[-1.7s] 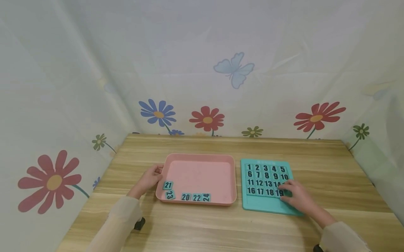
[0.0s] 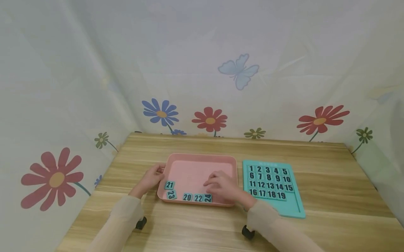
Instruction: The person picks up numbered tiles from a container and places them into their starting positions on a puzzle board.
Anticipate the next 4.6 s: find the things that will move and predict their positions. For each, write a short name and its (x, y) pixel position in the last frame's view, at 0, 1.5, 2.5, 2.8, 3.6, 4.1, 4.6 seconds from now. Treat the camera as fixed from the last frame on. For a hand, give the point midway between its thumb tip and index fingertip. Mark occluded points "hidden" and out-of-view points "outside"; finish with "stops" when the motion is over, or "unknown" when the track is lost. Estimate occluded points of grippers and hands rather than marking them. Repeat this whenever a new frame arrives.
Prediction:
teal number tile 20: (187, 197) (187, 194) (209, 190) (220, 189) (261, 184) (281, 186) (291, 194)
right hand: (201, 187) (184, 192) (205, 189) (217, 188) (255, 183) (275, 185) (285, 192)

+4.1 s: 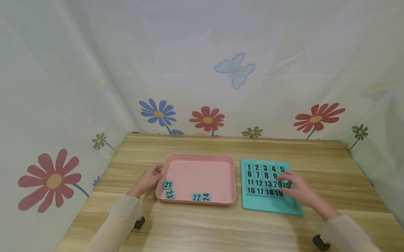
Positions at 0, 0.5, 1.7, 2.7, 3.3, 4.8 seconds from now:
teal number tile 20: (278, 184) (288, 192) hidden (288, 194) stops
teal number tile 21: (168, 185) (168, 185) (168, 185) (168, 185) (168, 185) (180, 183)
right hand: (272, 183) (282, 190) (257, 183) (210, 185) (188, 183) (178, 186)

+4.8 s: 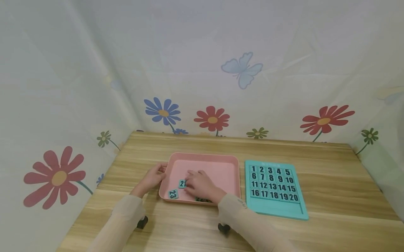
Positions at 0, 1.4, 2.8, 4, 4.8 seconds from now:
teal number tile 21: (183, 183) (191, 184) (254, 189) (256, 202) hidden
right hand: (181, 186) (188, 183) (248, 188) (247, 199) (218, 185)

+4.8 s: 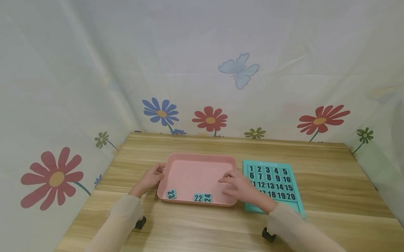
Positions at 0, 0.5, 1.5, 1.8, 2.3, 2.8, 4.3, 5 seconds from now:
teal number tile 22: (198, 198) (198, 198) (197, 194) (198, 194) (198, 188) (212, 186) (264, 196) (263, 202)
right hand: (216, 185) (199, 193) (192, 193) (192, 193) (194, 187) (208, 185) (258, 195) (257, 200)

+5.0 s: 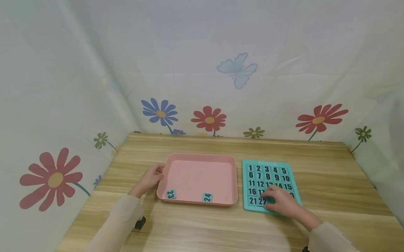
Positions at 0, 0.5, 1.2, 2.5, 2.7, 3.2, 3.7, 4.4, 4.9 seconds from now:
teal number tile 23: (171, 195) (171, 195) (171, 195) (171, 195) (171, 194) (180, 192) (180, 191) (187, 187) (200, 186)
right hand: (256, 199) (251, 190) (214, 184) (170, 191) (170, 191) (177, 185) (175, 189) (182, 186) (196, 185)

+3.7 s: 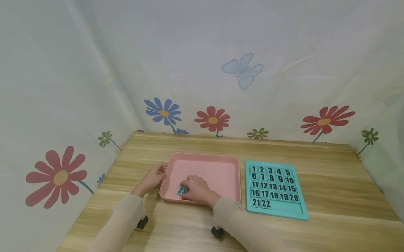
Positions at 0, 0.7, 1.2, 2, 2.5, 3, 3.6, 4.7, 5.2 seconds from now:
teal number tile 23: (182, 190) (189, 187) (203, 186) (236, 184) (256, 186) (269, 195) (276, 203) (276, 204) hidden
right hand: (177, 189) (185, 186) (199, 185) (231, 183) (250, 186) (264, 194) (269, 201) (269, 202) (253, 193)

